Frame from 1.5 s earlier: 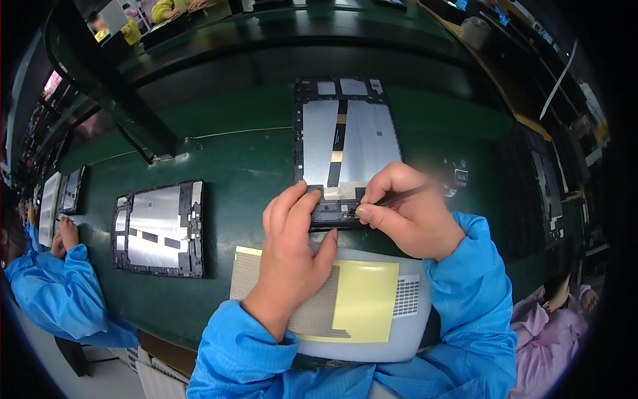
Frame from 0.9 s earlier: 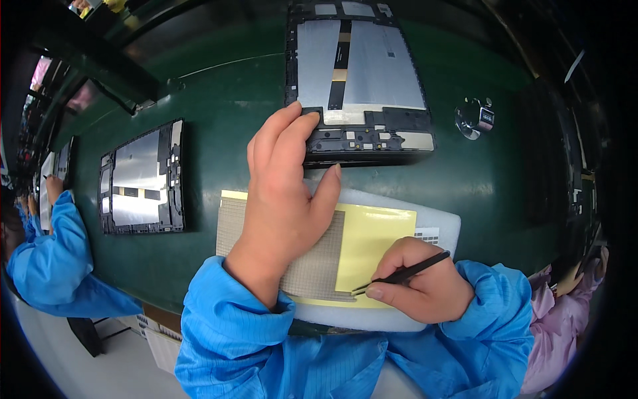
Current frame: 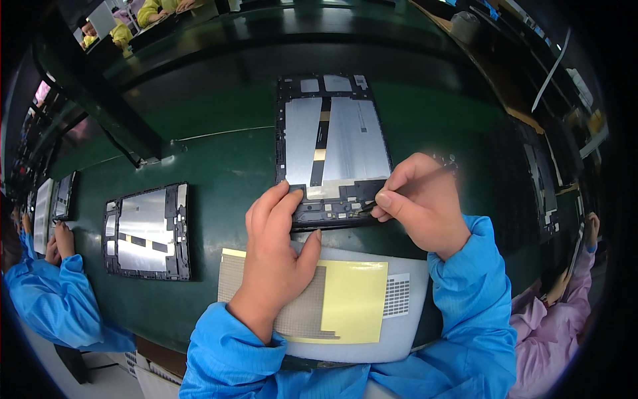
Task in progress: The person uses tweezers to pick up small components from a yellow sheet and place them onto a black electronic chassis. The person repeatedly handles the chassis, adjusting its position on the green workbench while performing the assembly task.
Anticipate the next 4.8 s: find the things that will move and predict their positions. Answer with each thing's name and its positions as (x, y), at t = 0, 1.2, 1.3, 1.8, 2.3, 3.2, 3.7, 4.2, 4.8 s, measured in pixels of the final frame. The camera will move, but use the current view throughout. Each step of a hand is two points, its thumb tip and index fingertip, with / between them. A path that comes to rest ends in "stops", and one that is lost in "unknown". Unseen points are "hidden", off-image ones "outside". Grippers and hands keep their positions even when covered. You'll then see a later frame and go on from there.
black tweezers: (409, 187) (417, 200) (415, 213) (438, 273) (431, 271) (397, 198) (388, 211) (429, 176) (404, 209)
black and silver tablet chassis: (331, 147) (333, 149) (329, 151) (319, 148) (312, 147) (326, 149) stops
left hand: (307, 237)/(297, 194) (308, 232)/(301, 191) (304, 231)/(296, 189) (293, 218)/(270, 184) (281, 194)/(276, 179) (294, 207)/(280, 182) (300, 212)/(280, 185) (293, 207)/(279, 182) (294, 206)/(276, 179)
right hand: (379, 198)/(390, 191) (380, 208)/(388, 203) (386, 218)/(395, 209) (416, 281)/(423, 273) (409, 280)/(413, 273) (365, 207)/(375, 201) (353, 220)/(363, 213) (403, 167)/(411, 162) (371, 215)/(382, 204)

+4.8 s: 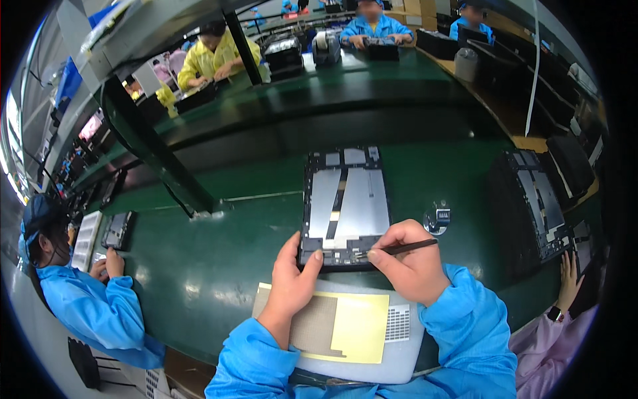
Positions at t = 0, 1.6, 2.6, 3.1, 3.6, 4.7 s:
black tweezers: (399, 248) (409, 234) (376, 238) (433, 246) (439, 305) (443, 297)
black and silver tablet chassis: (346, 204) (336, 187) (187, 278) stops
left hand: (318, 253)/(305, 232) (303, 255)/(286, 228) (187, 308)/(191, 313) (376, 329)/(381, 306) (383, 345)/(390, 313) (385, 345)/(396, 314)
right hand: (371, 255)/(380, 246) (380, 228)/(395, 209) (366, 248)/(359, 233) (411, 246)/(408, 249) (415, 315)/(423, 307) (424, 304)/(431, 299)

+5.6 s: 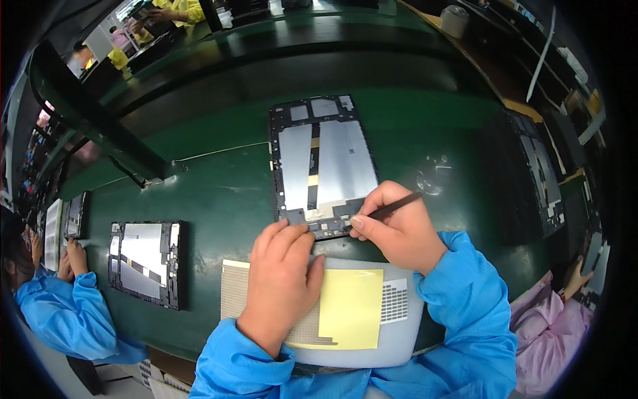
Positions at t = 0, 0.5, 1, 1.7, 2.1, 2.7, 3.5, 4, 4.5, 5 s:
black tweezers: (384, 210) (380, 219) (382, 322) (408, 242) (371, 208) (367, 213) (367, 319) (370, 323) (395, 196) (387, 197)
left hand: (319, 263)/(314, 238) (331, 272)/(326, 241) (334, 267)/(332, 233) (331, 270)/(317, 231) (333, 270)/(316, 235) unknown
right hand: (358, 223)/(367, 217) (350, 232)/(359, 225) (359, 337)/(368, 325) (366, 265)/(378, 251) (343, 223)/(352, 214) (342, 228)/(349, 220) (350, 336)/(360, 323) (349, 341)/(357, 332) (370, 208)/(381, 197) (363, 216)/(370, 206)

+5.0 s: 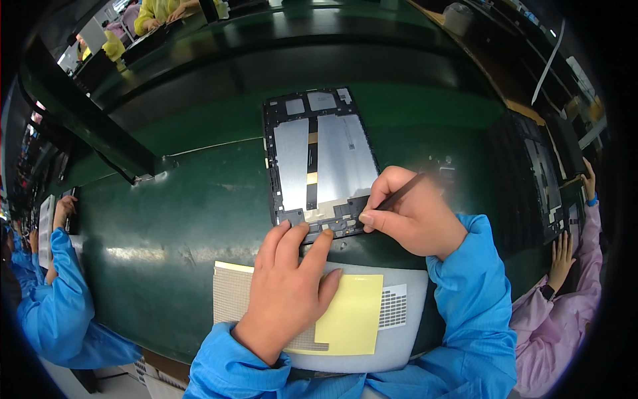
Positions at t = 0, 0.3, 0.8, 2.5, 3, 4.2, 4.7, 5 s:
black tweezers: (393, 199) (393, 196) (389, 198) (394, 216) (399, 209) (372, 199) (359, 204) (357, 205)
black and silver tablet chassis: (319, 162) (323, 160) hidden (325, 160) (330, 159) (340, 191) (145, 273) (118, 261)
right hand: (366, 218)/(374, 208) (366, 218)/(374, 208) (364, 220)/(372, 209) (367, 231)/(373, 223) (370, 223)/(377, 216) (349, 193)/(350, 187) (342, 217)/(344, 202) (340, 224)/(341, 204)

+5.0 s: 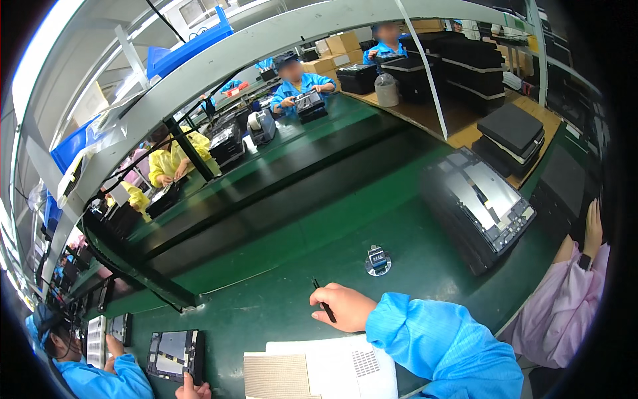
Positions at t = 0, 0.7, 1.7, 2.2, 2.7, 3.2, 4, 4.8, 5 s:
black tweezers: (324, 301) (363, 273) (425, 276) (531, 213) (520, 218) (471, 238) (449, 247) (485, 275) (453, 302)
stack of black tablet chassis: (480, 203) (480, 203) (480, 203) (474, 202) (462, 205) (405, 233) (384, 242) stops
metal tally counter: (378, 260) (378, 260) (378, 260) (378, 260) (378, 260) (378, 260) (352, 291) (361, 321) (433, 330)
left hand: (184, 375)/(198, 379) outside/(320, 366) outside/(340, 364) outside/(329, 361) (365, 388)/(359, 350) (365, 365)/(357, 328) (364, 302)/(338, 273) (376, 322)/(331, 299) (427, 345)/(426, 312)
right hand: (314, 316)/(314, 304) (356, 288)/(354, 278) (416, 275)/(419, 264) (523, 205)/(525, 201) (510, 217)/(512, 206) (456, 240)/(463, 227) (432, 253)/(441, 238) (451, 306)/(465, 260) (426, 361)/(444, 316)

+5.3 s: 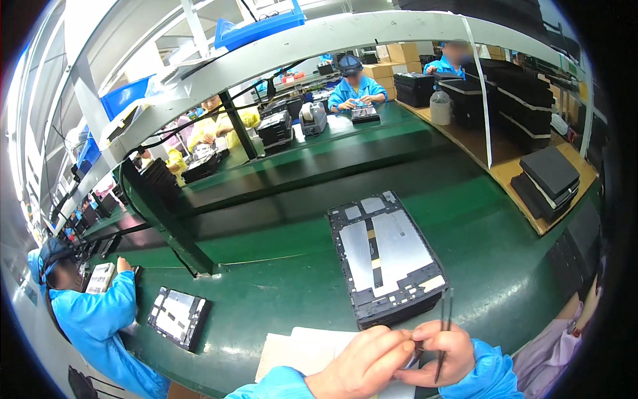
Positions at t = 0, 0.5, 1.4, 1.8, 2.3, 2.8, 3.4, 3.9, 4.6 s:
black tweezers: (444, 337) (476, 263) (464, 291) (440, 292) (444, 288) (445, 293) (496, 275) (486, 267) (486, 268)
metal tally counter: (411, 357) (459, 274) (454, 272) (454, 272) (454, 272) (454, 272) (454, 272) (479, 267) (478, 267)
left hand: (400, 368)/(408, 345) (365, 330)/(349, 297) (355, 329)/(341, 295) (363, 323)/(340, 287) (361, 315)/(341, 287) (351, 311)/(340, 287) (342, 312)/(332, 289) stops
right hand: (391, 375)/(430, 343) (461, 282)/(469, 263) (446, 287)/(454, 270) (416, 303)/(427, 277) (423, 311)/(429, 277) (434, 310)/(430, 286) (479, 279)/(491, 253) (471, 283)/(478, 261) (468, 284)/(476, 261)

